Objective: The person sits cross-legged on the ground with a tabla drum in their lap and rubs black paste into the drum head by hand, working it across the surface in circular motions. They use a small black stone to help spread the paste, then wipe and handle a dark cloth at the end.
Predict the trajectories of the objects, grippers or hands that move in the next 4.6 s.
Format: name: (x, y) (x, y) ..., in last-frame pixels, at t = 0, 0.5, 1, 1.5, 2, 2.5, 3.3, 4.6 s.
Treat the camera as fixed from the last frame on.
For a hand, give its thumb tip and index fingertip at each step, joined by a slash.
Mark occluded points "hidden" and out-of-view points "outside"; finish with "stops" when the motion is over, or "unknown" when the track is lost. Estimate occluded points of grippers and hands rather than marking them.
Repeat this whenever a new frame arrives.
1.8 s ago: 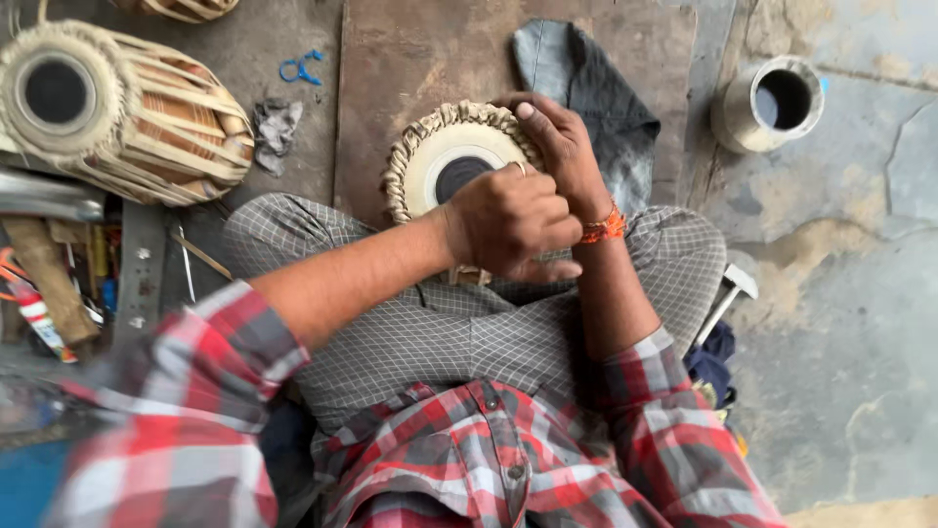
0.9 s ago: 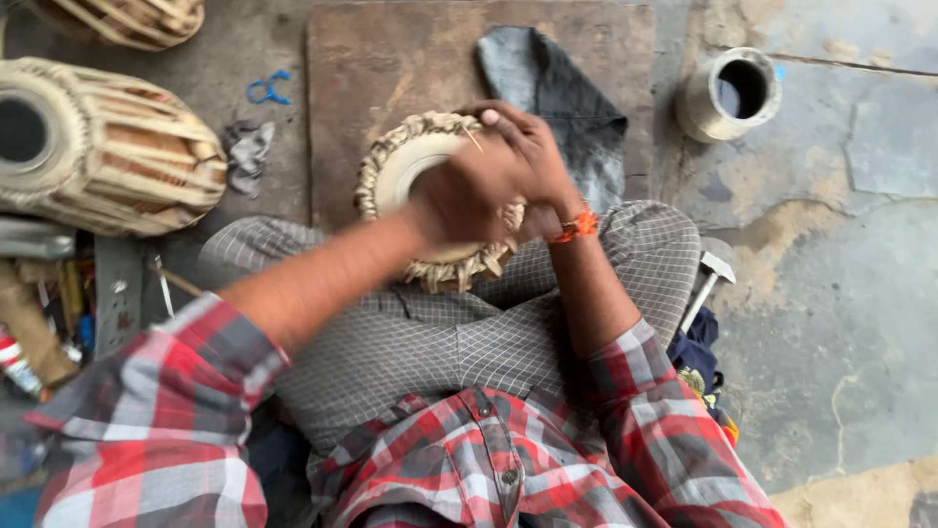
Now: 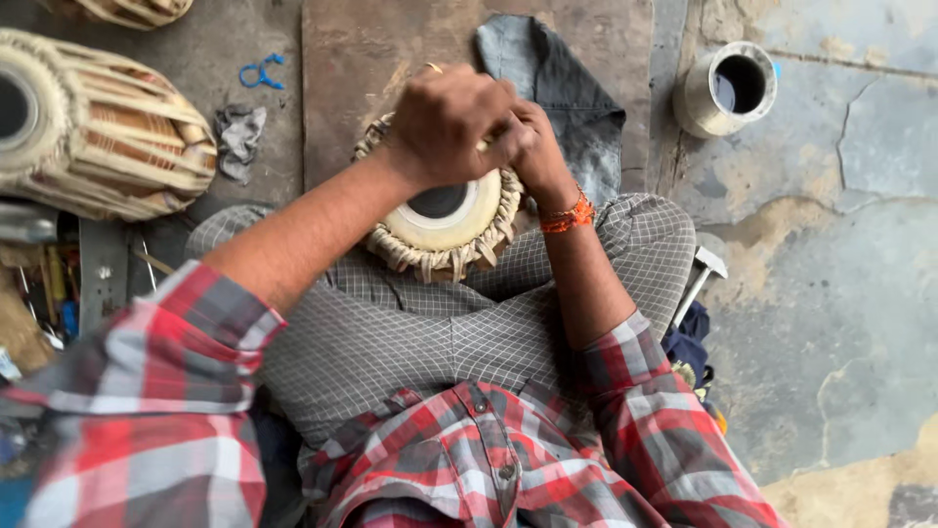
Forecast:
left hand: (521, 150)/(508, 148) (552, 233)/(525, 205) (531, 146)/(513, 122) (499, 148)/(492, 131) (503, 135)/(485, 121) (499, 166)/(491, 166) (502, 113)/(495, 119) (504, 97)/(491, 109)
right hand: (484, 121)/(470, 95) (494, 104)/(470, 104) (500, 111)/(480, 96) (486, 117)/(466, 110) (480, 115)/(468, 92) (445, 283)/(502, 177) (459, 275)/(533, 183) (460, 280)/(533, 192)

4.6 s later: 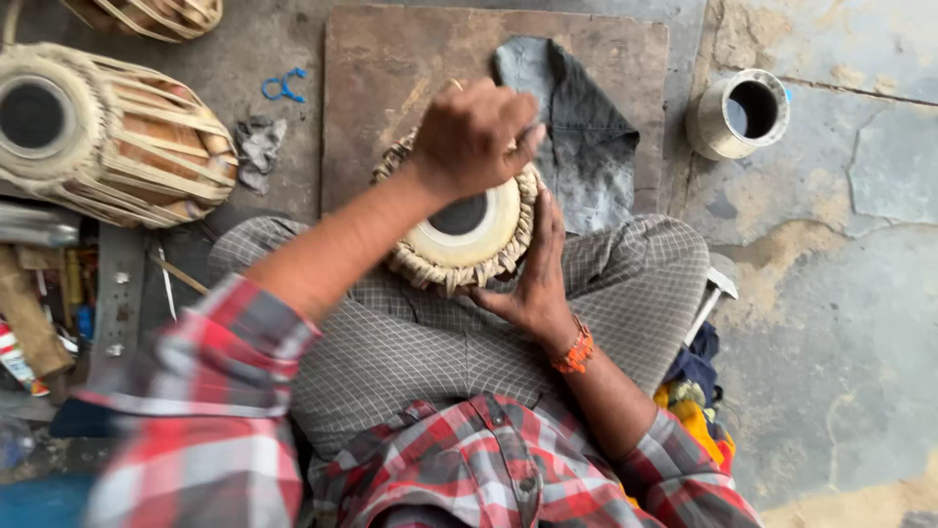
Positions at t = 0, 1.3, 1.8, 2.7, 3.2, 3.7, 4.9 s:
left hand: (523, 117)/(509, 128) (541, 210)/(513, 214) (521, 232)/(498, 242) (518, 213)/(496, 215) (337, 41)/(342, 61) (408, 124)/(389, 104) (436, 160)/(445, 126)
right hand: (473, 294)/(547, 209) (563, 154)/(574, 140) (618, 98)/(630, 79) (605, 152)/(588, 107) (614, 145)/(597, 98) (614, 156)/(598, 112) (597, 154)/(584, 131)

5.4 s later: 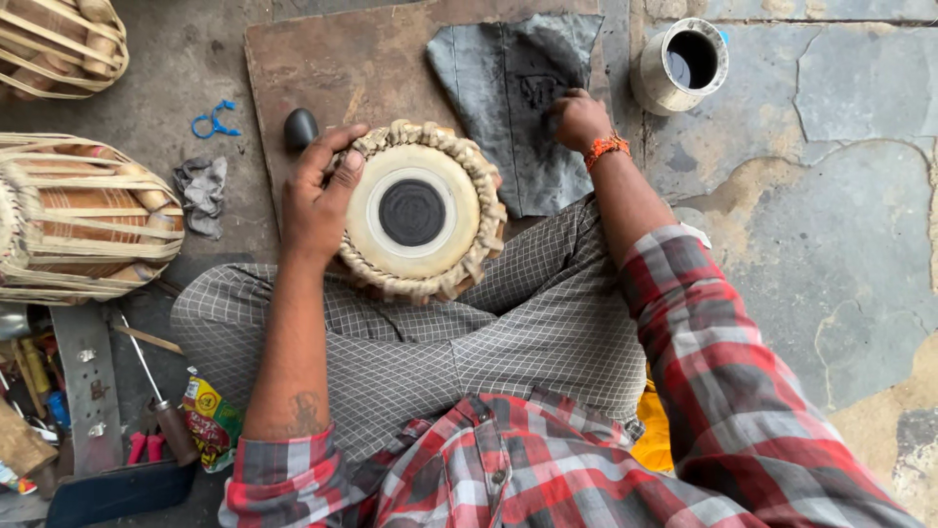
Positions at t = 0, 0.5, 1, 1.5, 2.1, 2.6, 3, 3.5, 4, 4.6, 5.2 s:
small tabla drum with braided rim: (415, 211) (417, 215) (426, 214) stops
left hand: (359, 155)/(359, 131) (359, 165)/(356, 140) (362, 169)/(358, 146) (362, 176)/(357, 151) (367, 180)/(361, 154) (390, 251)/(335, 195) (442, 318)/(414, 234) (464, 309)/(443, 216) (452, 280)/(423, 192) (421, 230)/(382, 174) (441, 317)/(392, 212)
right hand: (550, 117)/(531, 93) (566, 120)/(541, 83) (558, 123)/(536, 90) (574, 99)/(563, 82) (573, 110)/(546, 92) (578, 115)/(569, 99) (577, 115)/(570, 100) (581, 113)/(573, 101) (586, 112)/(576, 98) (572, 122)/(563, 94) (572, 125)/(562, 100)

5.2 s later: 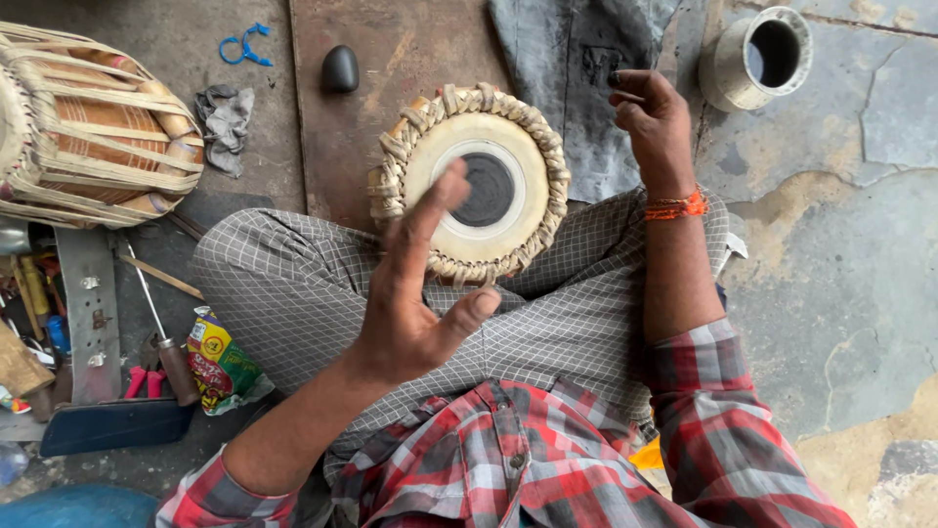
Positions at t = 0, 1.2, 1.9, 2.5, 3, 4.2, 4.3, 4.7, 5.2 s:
left hand: (488, 301)/(445, 179) (485, 261)/(456, 157) (501, 287)/(494, 201) (486, 266)/(465, 172) (501, 281)/(479, 185) (495, 274)/(477, 172) (509, 287)/(499, 188) (513, 287)/(508, 196) (493, 254)/(467, 152)
right hand: (624, 107)/(618, 78) (633, 99)/(629, 73) (581, 104)/(610, 83) (585, 107)/(604, 71) (596, 93)/(607, 65) (623, 75)/(622, 55) (629, 78)/(627, 57) (657, 100)/(652, 70) (657, 108)/(653, 76)

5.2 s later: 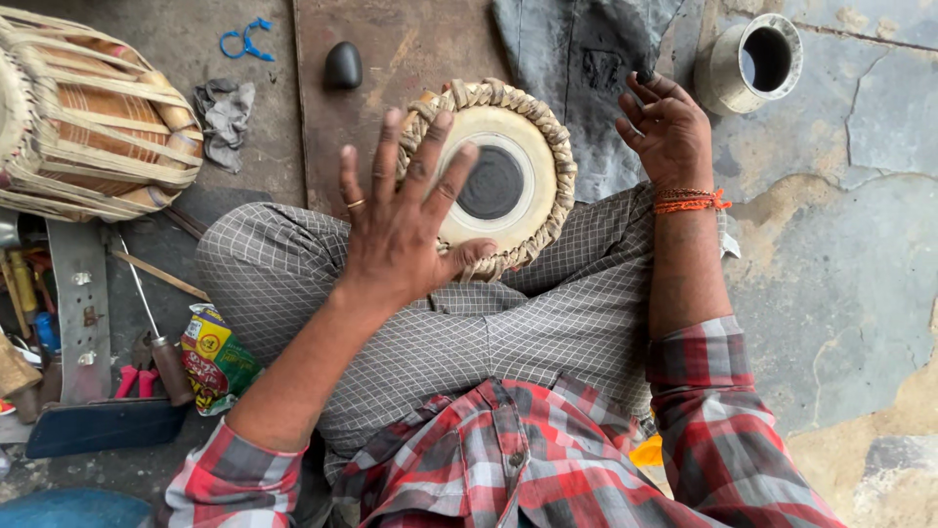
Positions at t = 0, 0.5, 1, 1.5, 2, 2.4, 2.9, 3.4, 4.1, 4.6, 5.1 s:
left hand: (499, 249)/(474, 148) (493, 157)/(480, 95) (520, 107)/(526, 91) (526, 106)/(534, 89) (514, 108)/(518, 98) (513, 107)/(517, 96) (510, 109)/(511, 91) (498, 105)/(497, 90) (518, 102)/(527, 81) stops
right hand: (653, 111)/(649, 79) (649, 148)/(647, 104) (506, 268)/(492, 189) (519, 283)/(519, 195) (499, 302)/(501, 204) (493, 296)/(492, 200) (488, 281)/(492, 195) (444, 284)/(449, 213) (511, 271)/(508, 190) (497, 272)/(493, 192) (500, 252)/(505, 177)

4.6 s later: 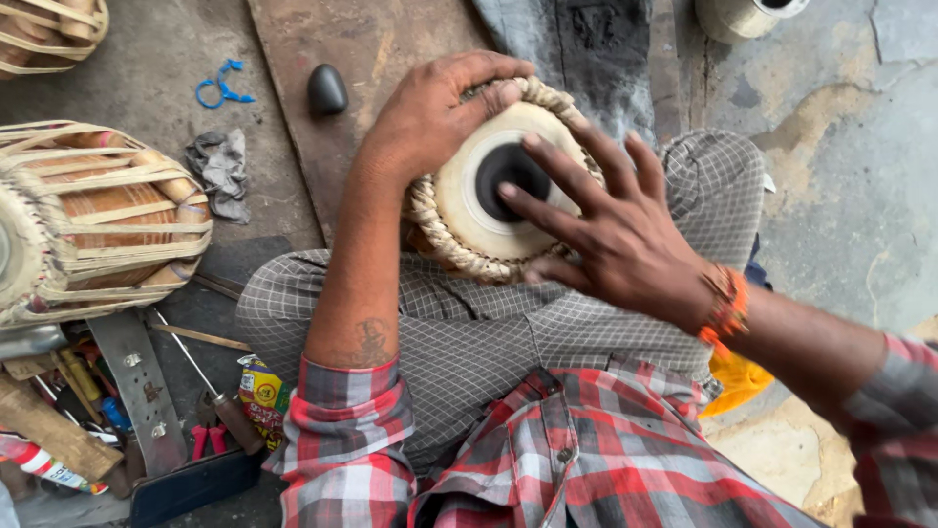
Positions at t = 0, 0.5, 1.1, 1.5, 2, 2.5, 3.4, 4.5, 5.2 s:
left hand: (521, 90)/(525, 67) (516, 92)/(519, 64) (519, 93)/(520, 64) (513, 94)/(514, 66) (506, 89)/(509, 57) (526, 82)/(507, 18) (518, 95)/(522, 79) (519, 95)/(523, 78) (494, 93)/(491, 83)
right hand: (534, 274)/(512, 194) (532, 253)/(521, 175) (523, 274)/(503, 195) (509, 263)/(497, 183) (528, 258)/(527, 192) (553, 213)/(548, 153) (518, 286)/(503, 206) (533, 277)/(525, 196) (501, 262)/(504, 200)

